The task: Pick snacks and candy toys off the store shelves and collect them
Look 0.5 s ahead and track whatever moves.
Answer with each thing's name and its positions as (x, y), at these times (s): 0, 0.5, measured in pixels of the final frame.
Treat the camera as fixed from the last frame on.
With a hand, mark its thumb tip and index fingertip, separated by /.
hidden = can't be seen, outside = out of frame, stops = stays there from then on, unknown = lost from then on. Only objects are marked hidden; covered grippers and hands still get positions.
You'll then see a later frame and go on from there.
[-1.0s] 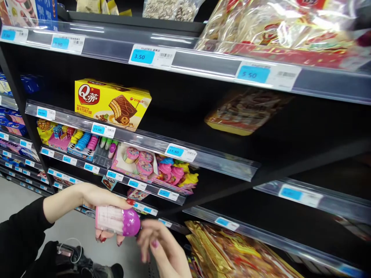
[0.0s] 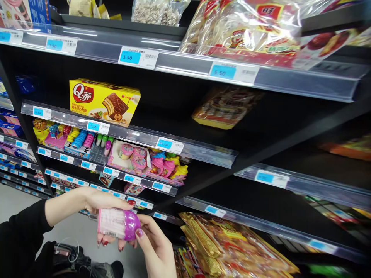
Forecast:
left hand: (136, 208)/(145, 236) (137, 212)/(147, 248)

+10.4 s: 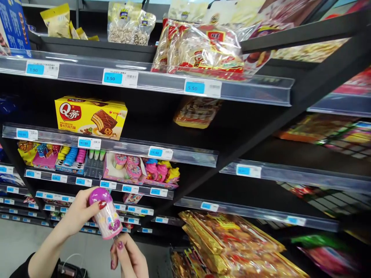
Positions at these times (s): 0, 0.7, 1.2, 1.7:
purple-capped popsicle-shaped candy toy: (106, 213) (100, 214) (101, 212) (113, 216)
left hand: (103, 200)/(104, 202) (91, 187)/(110, 195) (94, 186)/(110, 193) (109, 198)/(117, 196)

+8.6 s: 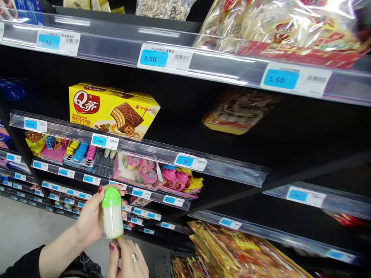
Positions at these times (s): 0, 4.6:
green-capped popsicle-shaped candy toy: (112, 213) outside
green-capped popsicle-shaped candy toy: (107, 153) (141, 247)
left hand: (105, 186)/(118, 186) (136, 241)/(136, 219)

